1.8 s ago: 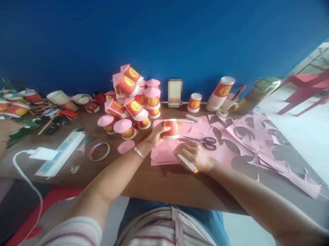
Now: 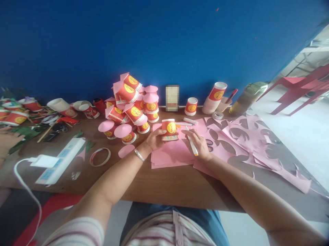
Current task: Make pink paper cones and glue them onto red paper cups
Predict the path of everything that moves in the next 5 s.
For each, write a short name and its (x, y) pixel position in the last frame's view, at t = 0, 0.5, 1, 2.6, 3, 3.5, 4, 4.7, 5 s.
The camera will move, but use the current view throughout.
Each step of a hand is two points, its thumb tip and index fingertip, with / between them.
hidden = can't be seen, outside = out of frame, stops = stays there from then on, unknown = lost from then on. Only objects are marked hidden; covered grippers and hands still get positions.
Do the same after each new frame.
white utility knife with orange end: (193, 146) (196, 145) (195, 142) (187, 148) (181, 147) (182, 147) (188, 144) stops
left hand: (166, 131)/(174, 125) (165, 130)/(174, 125) (170, 133)/(175, 127) (179, 139)/(178, 129) (178, 140)/(176, 130) (179, 140)/(178, 131) (179, 138)/(179, 129) (177, 139)/(176, 134) (177, 138)/(175, 133)
right hand: (184, 139)/(181, 132) (185, 137)/(181, 133) (185, 137)/(182, 131) (179, 140)/(175, 139) (176, 140)/(171, 139) (177, 139)/(172, 139) (181, 137)/(178, 137) (182, 135)/(180, 136) (181, 138)/(179, 139)

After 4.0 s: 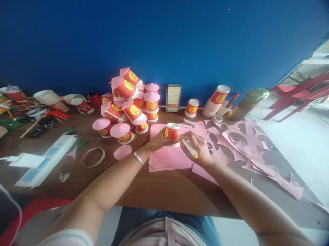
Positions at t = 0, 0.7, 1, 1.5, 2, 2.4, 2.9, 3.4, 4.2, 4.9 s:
white utility knife with orange end: (190, 148) (192, 147) (191, 149) (187, 155) (189, 153) (186, 151) (185, 154) (185, 154) (188, 151) (188, 154)
right hand: (183, 140)/(179, 140) (184, 138)/(181, 139) (182, 141)/(180, 142) (177, 146)/(175, 143) (180, 144)/(177, 141) (181, 144)/(175, 140) (178, 146)/(174, 145) (178, 145)/(174, 144) (182, 142)/(178, 142) (180, 145)/(176, 143)

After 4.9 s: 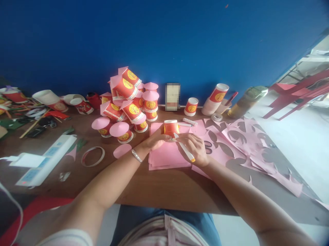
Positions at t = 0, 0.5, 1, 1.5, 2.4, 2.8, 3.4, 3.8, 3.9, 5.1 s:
white utility knife with orange end: (187, 152) (188, 150) (186, 150) (185, 152) (183, 152) (186, 149) (187, 147) (188, 148) (190, 146) (181, 149)
left hand: (173, 137)/(174, 131) (178, 142)/(176, 128) (178, 142)/(176, 128) (178, 141)/(175, 129) (179, 142)/(176, 128) (178, 140)/(176, 127) stops
right hand: (179, 143)/(175, 141) (180, 142)/(176, 139) (180, 142)/(176, 140) (178, 143)/(175, 144) (178, 143)/(173, 141) (180, 141)/(175, 140) (182, 140)/(177, 138) (182, 139)/(177, 138) (184, 138)/(179, 134) (182, 142)/(173, 138)

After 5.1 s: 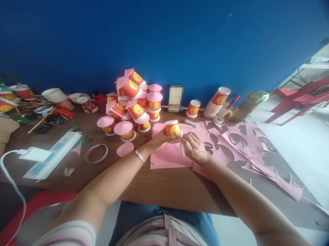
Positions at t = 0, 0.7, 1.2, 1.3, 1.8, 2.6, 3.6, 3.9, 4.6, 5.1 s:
left hand: (177, 136)/(178, 131) (178, 137)/(176, 135) (177, 137)/(177, 132) (177, 138)/(178, 132) (179, 141)/(178, 129) (179, 140)/(178, 133) (177, 139)/(177, 134) (178, 140)/(177, 130) (180, 142)/(178, 130) (180, 143)/(177, 132)
right hand: (184, 142)/(175, 138) (180, 143)/(173, 143) (178, 145)/(173, 137) (179, 143)/(174, 137) (180, 146)/(174, 142) (184, 140)/(179, 138) (183, 141)/(180, 142) (179, 147)/(174, 146) (179, 145)/(174, 144) (178, 147)/(175, 147)

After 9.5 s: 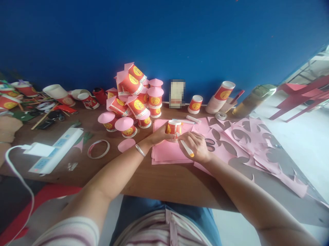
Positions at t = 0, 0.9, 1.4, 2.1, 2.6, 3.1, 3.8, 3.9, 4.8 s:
white utility knife with orange end: (187, 148) (185, 148) (188, 145) (188, 145) (191, 143) (187, 137) (185, 142) (187, 139) (188, 138)
left hand: (178, 137)/(179, 127) (179, 137)/(179, 126) (178, 136)/(180, 126) (178, 135)/(179, 128) (177, 135)/(180, 127) (173, 130)/(177, 124) (178, 134)/(177, 125) (176, 131)/(176, 121) (177, 131)/(178, 123)
right hand: (181, 141)/(178, 141) (180, 141)/(176, 140) (183, 139)/(179, 137) (184, 137)/(180, 137) (187, 136)/(180, 132) (184, 135)/(180, 131) (180, 136)/(178, 136) (181, 134)/(179, 134) (181, 134)/(178, 129)

